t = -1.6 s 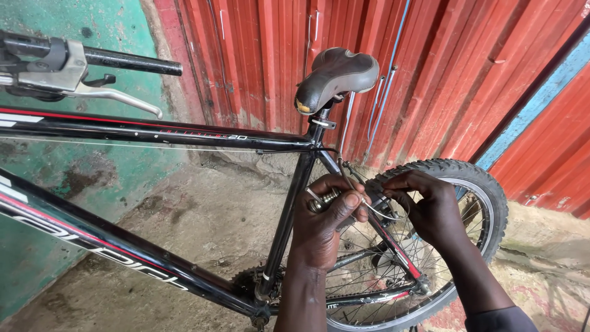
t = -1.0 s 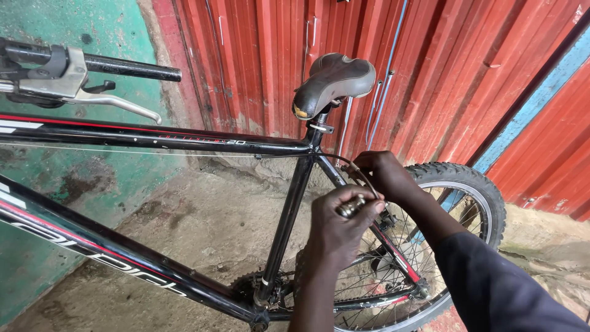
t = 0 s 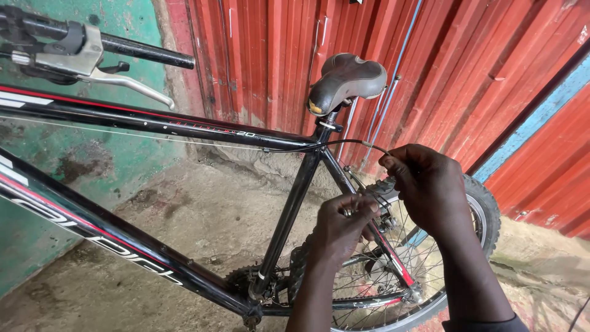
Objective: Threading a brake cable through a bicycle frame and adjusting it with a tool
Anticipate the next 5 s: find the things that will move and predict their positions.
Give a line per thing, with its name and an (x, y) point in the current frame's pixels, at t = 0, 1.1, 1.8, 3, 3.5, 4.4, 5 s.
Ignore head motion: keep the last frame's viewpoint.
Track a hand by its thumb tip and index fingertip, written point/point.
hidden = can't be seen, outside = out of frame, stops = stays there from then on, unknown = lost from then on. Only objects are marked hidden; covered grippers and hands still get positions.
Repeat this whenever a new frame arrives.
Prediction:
brake cable with black housing and metal guide: (366, 144) (365, 152) (359, 164) (362, 173) (360, 178) (364, 182) (363, 183)
folding hex key multi-tool: (350, 211) (363, 226) (363, 226) (369, 217) (367, 212) (368, 213) (350, 223)
left hand: (379, 205)/(375, 199) (359, 187)/(372, 188) (353, 185)/(372, 186) (392, 213)/(379, 204) (388, 210)/(378, 205) (387, 209)/(378, 204) (360, 208)/(366, 223)
right hand: (385, 158)/(386, 166) (386, 175)/(380, 184) (376, 181)/(372, 181) (372, 185)/(373, 182) (371, 188)/(371, 186) (378, 197)/(370, 192) (396, 253)/(399, 235)

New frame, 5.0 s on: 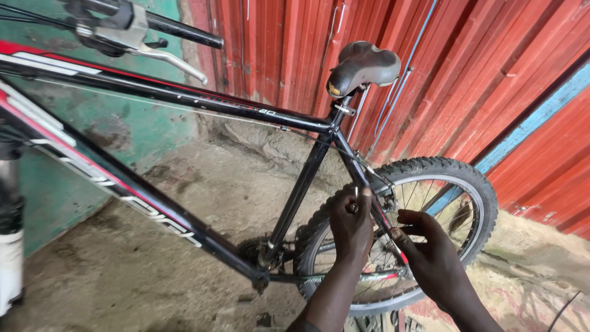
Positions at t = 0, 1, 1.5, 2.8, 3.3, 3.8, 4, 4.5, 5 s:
folding hex key multi-tool: (354, 205) outside (229, 324) outside outside outside outside (321, 323) outside
black V-brake arm with pad: hidden outside outside outside outside outside outside (306, 296) outside
left hand: (365, 191)/(369, 206) outside outside/(233, 330) outside outside outside outside outside/(322, 300) outside
right hand: (395, 233)/(398, 218) outside outside outside outside outside (303, 314)/outside (314, 284)/(301, 286) (369, 307)/(356, 311)

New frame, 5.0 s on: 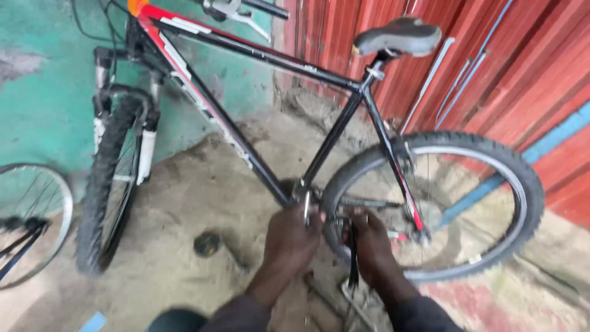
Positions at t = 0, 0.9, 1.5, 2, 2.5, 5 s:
folding hex key multi-tool: (307, 214) (307, 191) (300, 173) (304, 171) (309, 198) (340, 225)
black V-brake arm with pad: (351, 249) (341, 217) (329, 209) (318, 218) (335, 206) hidden
left hand: (320, 213)/(311, 214) (326, 179)/(326, 176) (317, 161)/(318, 169) (314, 164)/(308, 175) (296, 163)/(325, 165) (340, 197)/(337, 205)
right hand: (351, 212)/(342, 213) (351, 178)/(340, 181) (328, 196)/(326, 186) (326, 189)/(322, 187) (334, 184)/(333, 176) (326, 232)/(333, 219)

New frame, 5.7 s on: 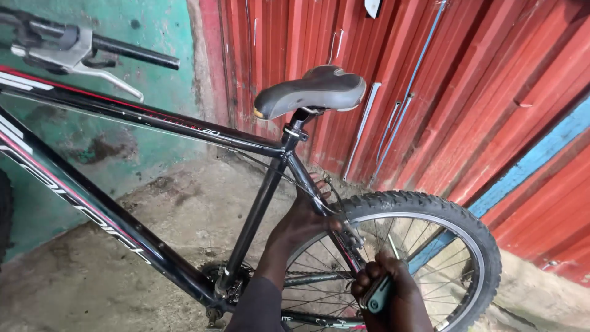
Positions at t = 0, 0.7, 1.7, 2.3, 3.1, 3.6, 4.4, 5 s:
brake cable with black housing and metal guide: (318, 201) (321, 205) (334, 201) (329, 205) (334, 199) (328, 202) (318, 202) (323, 201)
folding hex key multi-tool: (380, 290) (366, 255) (361, 181) (349, 171) (337, 163) (342, 171) (354, 189) (370, 217)
left hand: (340, 225)/(318, 175) (330, 216)/(328, 179) (344, 223)/(323, 190) (344, 230)/(322, 183) (343, 215)/(321, 184) (344, 212)/(319, 182) (344, 214)/(321, 184) (349, 215)/(323, 183)
right hand: (384, 254)/(385, 268) (344, 232)/(344, 215) (331, 167)/(338, 174) (336, 161)/(339, 164) (334, 152)/(336, 152) (346, 151)/(344, 152) (335, 195)/(333, 195) (348, 222)/(350, 223)

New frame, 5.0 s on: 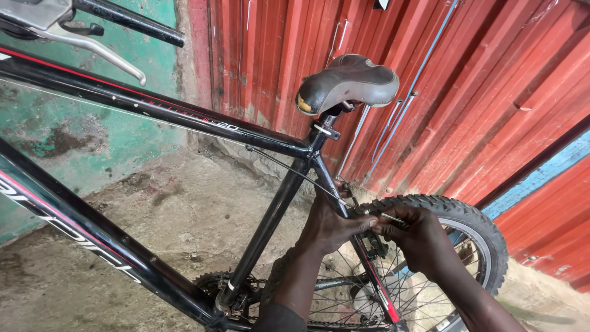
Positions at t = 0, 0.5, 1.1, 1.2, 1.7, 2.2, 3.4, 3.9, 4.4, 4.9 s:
brake cable with black housing and metal guide: (345, 204) (348, 200) (346, 188) (355, 175) (356, 178) stops
folding hex key multi-tool: (396, 221) (401, 231) (375, 193) (380, 179) (381, 187) (375, 188) (376, 195) (376, 194) (383, 189) (379, 191)
right hand: (372, 226)/(373, 228) (368, 203)/(366, 206) (356, 199)/(355, 193) (364, 187)/(366, 188) (364, 194)/(368, 198) (363, 195)/(365, 197) (362, 198)/(368, 204) (357, 200)/(360, 201) (362, 193)/(365, 192) (360, 199)/(365, 199)

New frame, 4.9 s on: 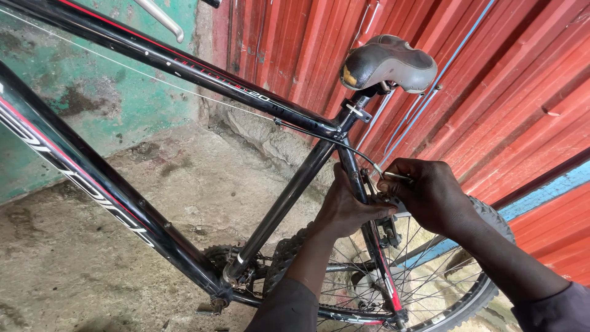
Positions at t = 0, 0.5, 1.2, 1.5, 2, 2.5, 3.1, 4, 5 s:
brake cable with black housing and metal guide: (376, 168) (377, 168) (374, 169) (372, 170) (370, 179) (362, 181) (364, 177) (365, 180) (350, 181)
folding hex key multi-tool: (401, 179) (402, 179) (398, 180) (396, 180) (429, 194) (381, 177) (372, 170) (368, 172) hidden
left hand: (390, 208)/(356, 174) (390, 208)/(355, 173) (395, 209)/(360, 177) (395, 208)/(360, 176) (384, 203)/(352, 174) (397, 200)/(360, 167) (394, 193)/(357, 168) (388, 197)/(353, 171) (389, 198)/(362, 166)
right hand: (381, 185)/(385, 186) (383, 184)/(385, 186) (381, 185)/(384, 188) (379, 188)/(383, 190) (388, 175)/(389, 169) (354, 161)/(353, 162) (359, 151)/(360, 153) (356, 164)/(357, 164) (362, 171)/(361, 168)

